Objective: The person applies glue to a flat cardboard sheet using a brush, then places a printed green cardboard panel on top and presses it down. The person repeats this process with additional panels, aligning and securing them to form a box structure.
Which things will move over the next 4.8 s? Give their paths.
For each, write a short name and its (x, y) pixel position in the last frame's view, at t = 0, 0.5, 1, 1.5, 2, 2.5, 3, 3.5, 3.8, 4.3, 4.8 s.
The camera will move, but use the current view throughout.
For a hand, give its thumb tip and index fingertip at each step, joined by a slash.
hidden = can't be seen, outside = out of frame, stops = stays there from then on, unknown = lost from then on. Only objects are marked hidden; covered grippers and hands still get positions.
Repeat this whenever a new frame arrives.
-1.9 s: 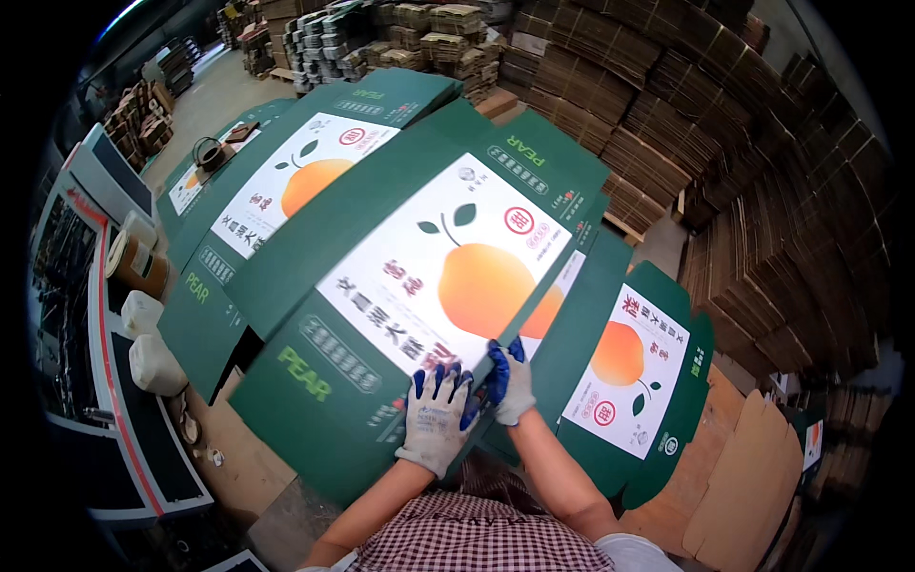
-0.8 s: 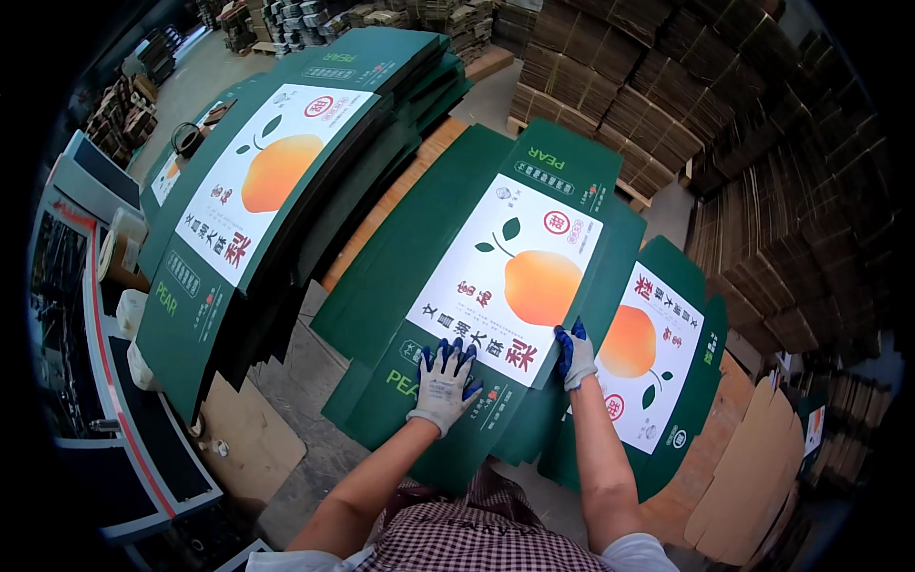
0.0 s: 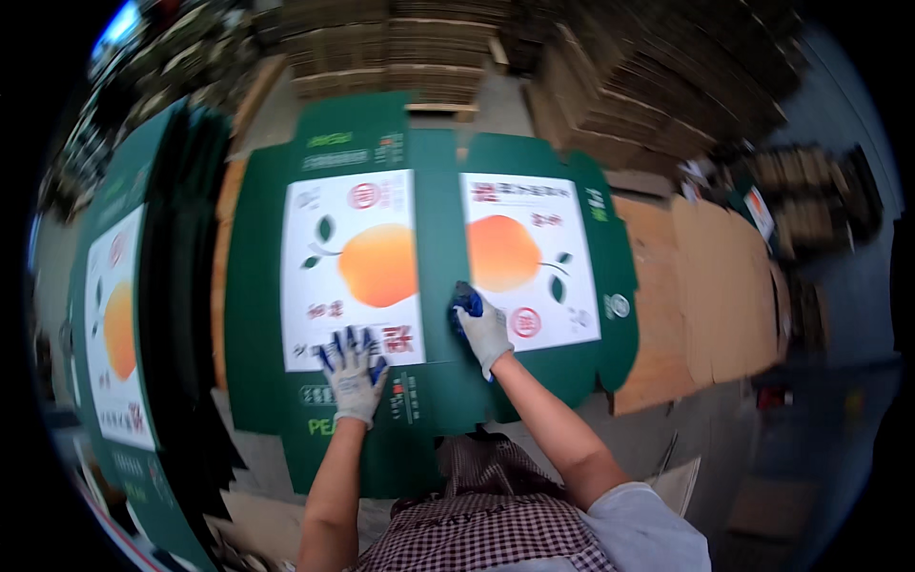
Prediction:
green printed panel with rounded flaps and brown back: (726, 286) (742, 290) (750, 303) (717, 300) (762, 282) (716, 356) (593, 311) (524, 260) (520, 251) stops
left hand: (379, 370)/(360, 338) (338, 359)/(317, 333) (432, 376)/(406, 343) (447, 380)/(426, 349) (523, 362)/(513, 330) (456, 357)/(489, 334) (486, 387)/(479, 371) (437, 385)/(431, 368) (404, 260)/(399, 234) (409, 228)/(399, 203) (415, 232)/(405, 207)
right hand: (454, 311)/(461, 291) (650, 347)/(660, 344) (632, 365)/(640, 366) (694, 381)/(686, 377) (770, 350)/(773, 334) (624, 373)/(615, 355) (537, 396)/(533, 390) (506, 403)/(503, 393) (500, 414)/(501, 404) (498, 424)/(504, 414) (499, 432)/(506, 420)

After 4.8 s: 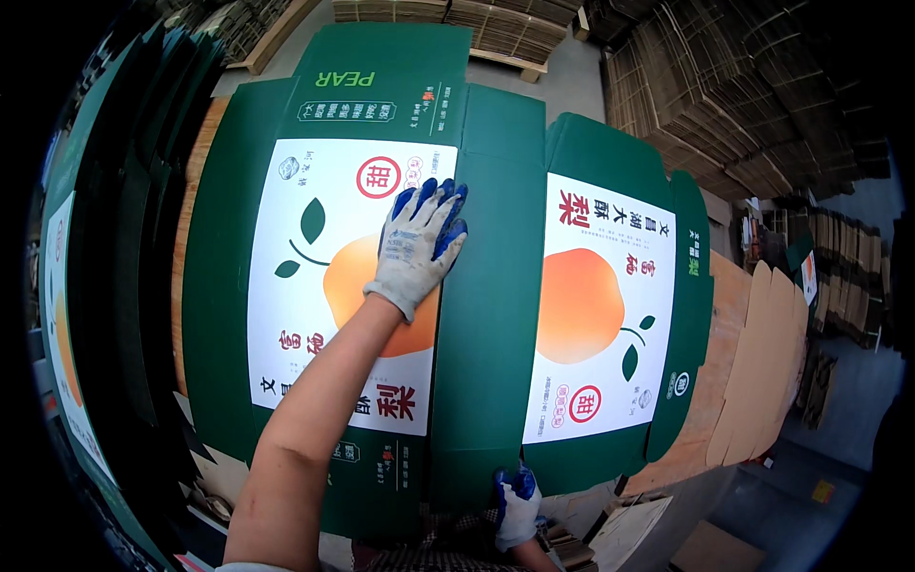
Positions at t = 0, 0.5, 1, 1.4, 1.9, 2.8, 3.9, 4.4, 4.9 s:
right hand: (498, 483)/(509, 468) (499, 480)/(506, 467) (499, 479)/(509, 464) (500, 481)/(511, 463) (508, 481)/(516, 462) (515, 486)/(527, 462) (510, 471)/(521, 452) stops

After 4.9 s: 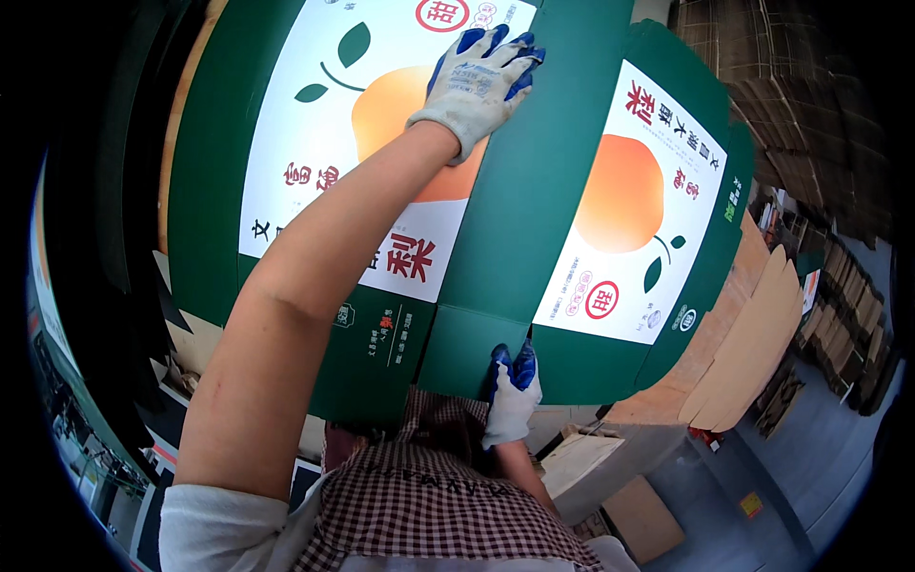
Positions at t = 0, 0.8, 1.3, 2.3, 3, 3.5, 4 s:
left hand: (523, 86)/(525, 56) (516, 92)/(523, 59) (520, 97)/(528, 61) (440, 321)/(448, 280) (410, 304)/(398, 269) unknown
right hand: (500, 363)/(518, 344) (444, 249)/(475, 206) (461, 265)/(504, 214) outside (421, 197)/(442, 149) (420, 360)/(440, 315) (444, 433)/(466, 401)

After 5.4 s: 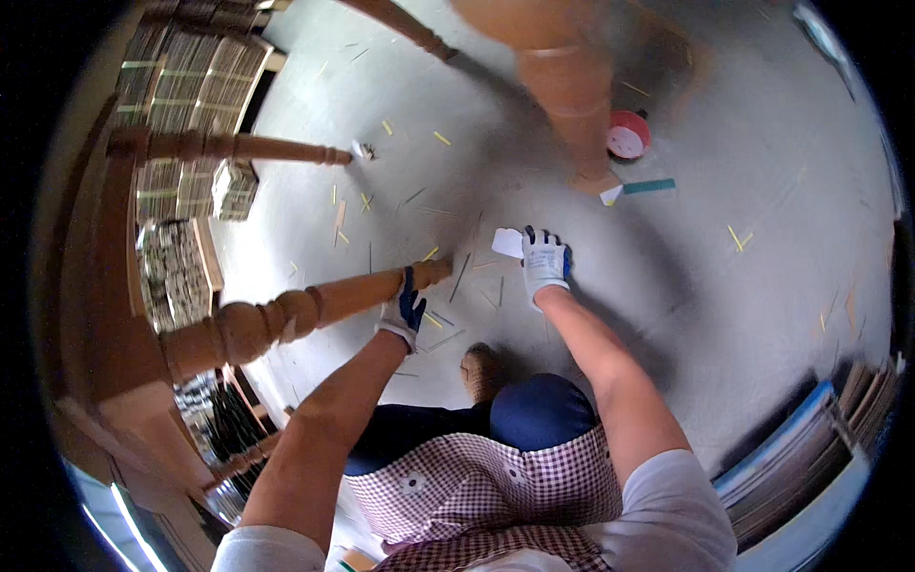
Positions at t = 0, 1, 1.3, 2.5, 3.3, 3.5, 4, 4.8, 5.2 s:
white card scrap: (509, 243) (454, 262) (445, 257) (628, 197) (613, 186) (617, 185) (659, 208) (629, 216) (636, 199)
small brown cardboard scrap: (592, 183) (592, 183) hidden hidden hidden hidden (566, 211) (568, 206) (587, 194)
left hand: (400, 281)/(402, 275) (399, 290)/(402, 277) (397, 298)/(404, 290) (576, 177)/(561, 143) (545, 164)/(539, 145) (557, 170)/(548, 149) (562, 227)/(550, 209) (588, 223)/(585, 221) (576, 186)/(551, 156)
right hand: (523, 262)/(527, 234) (463, 271)/(470, 269) (448, 262)/(455, 264) (598, 207)/(595, 216) (584, 199)/(585, 207) (586, 199)/(587, 207) (619, 223)/(616, 231) (595, 233)/(606, 237) (603, 213)/(603, 214)

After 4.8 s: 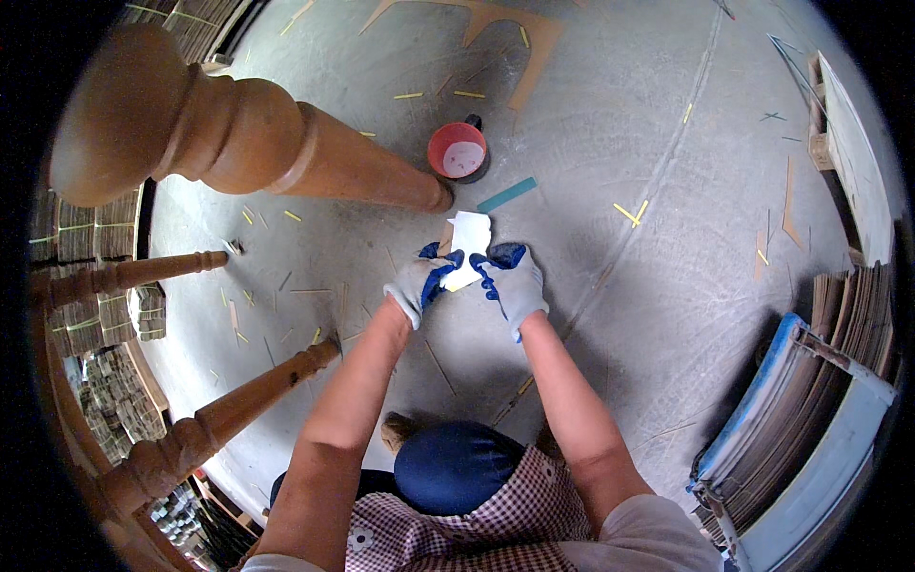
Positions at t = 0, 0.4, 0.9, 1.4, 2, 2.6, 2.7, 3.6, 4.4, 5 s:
green PEAR printed cardboard panel: hidden hidden hidden hidden (96, 484) (96, 484) (96, 484) (110, 480) (131, 446) (115, 469)
white card scrap: (467, 247) (483, 221) (469, 193) (459, 199) (436, 209) (436, 209) hidden hidden hidden hidden
small brown cardboard scrap: (446, 240) (465, 220) (444, 208) (443, 210) hidden hidden hidden hidden hidden hidden
left hand: (462, 255)/(462, 253) (436, 221)/(406, 197) (436, 202)/(419, 183) (431, 214)/(411, 191) (442, 219)/(431, 217) outside unknown
right hand: (475, 263)/(491, 260) (481, 237)/(482, 238) (458, 211)/(467, 220) (454, 214)/(461, 228) (458, 228)/(468, 231) (522, 417)/(529, 407) (521, 447)/(520, 418) (95, 348)/(120, 361) (135, 501)/(105, 460) (157, 497)/(125, 457)

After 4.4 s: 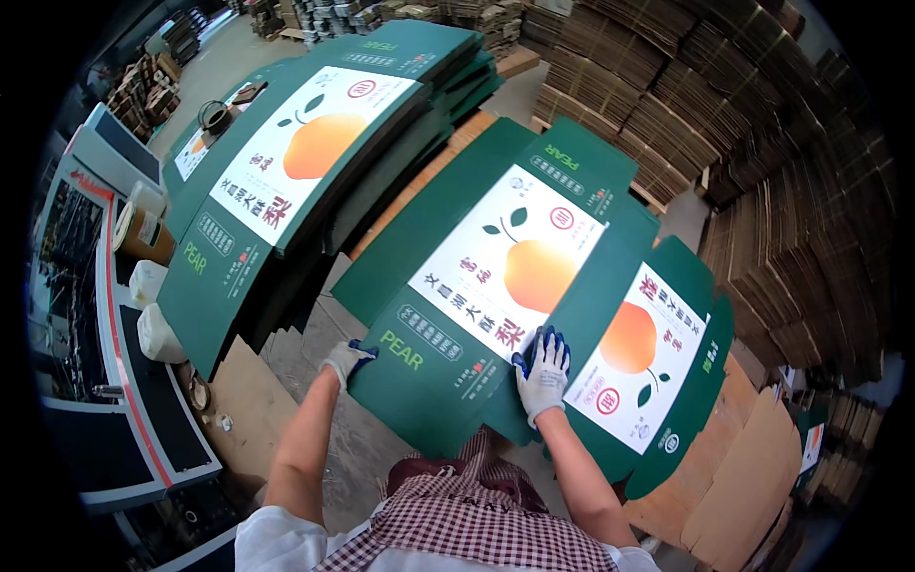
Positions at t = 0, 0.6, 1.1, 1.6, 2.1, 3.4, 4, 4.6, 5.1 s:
green PEAR printed cardboard panel: (307, 147) (299, 142) (305, 140) (303, 145) (301, 145) (524, 272) (509, 258) stops
green printed panel with rounded flaps and brown back: (746, 479) (746, 479) (746, 479) (746, 479) (746, 479) (746, 479) (750, 488) (713, 479) (731, 487)
left hand: (374, 354)/(365, 353) (325, 238)/(272, 194) (302, 249)/(295, 222) (287, 265)/(266, 219) (277, 275)/(260, 240) (474, 385)/(471, 355) (457, 343)/(463, 298) (472, 352)/(474, 307) (483, 361)/(487, 325)

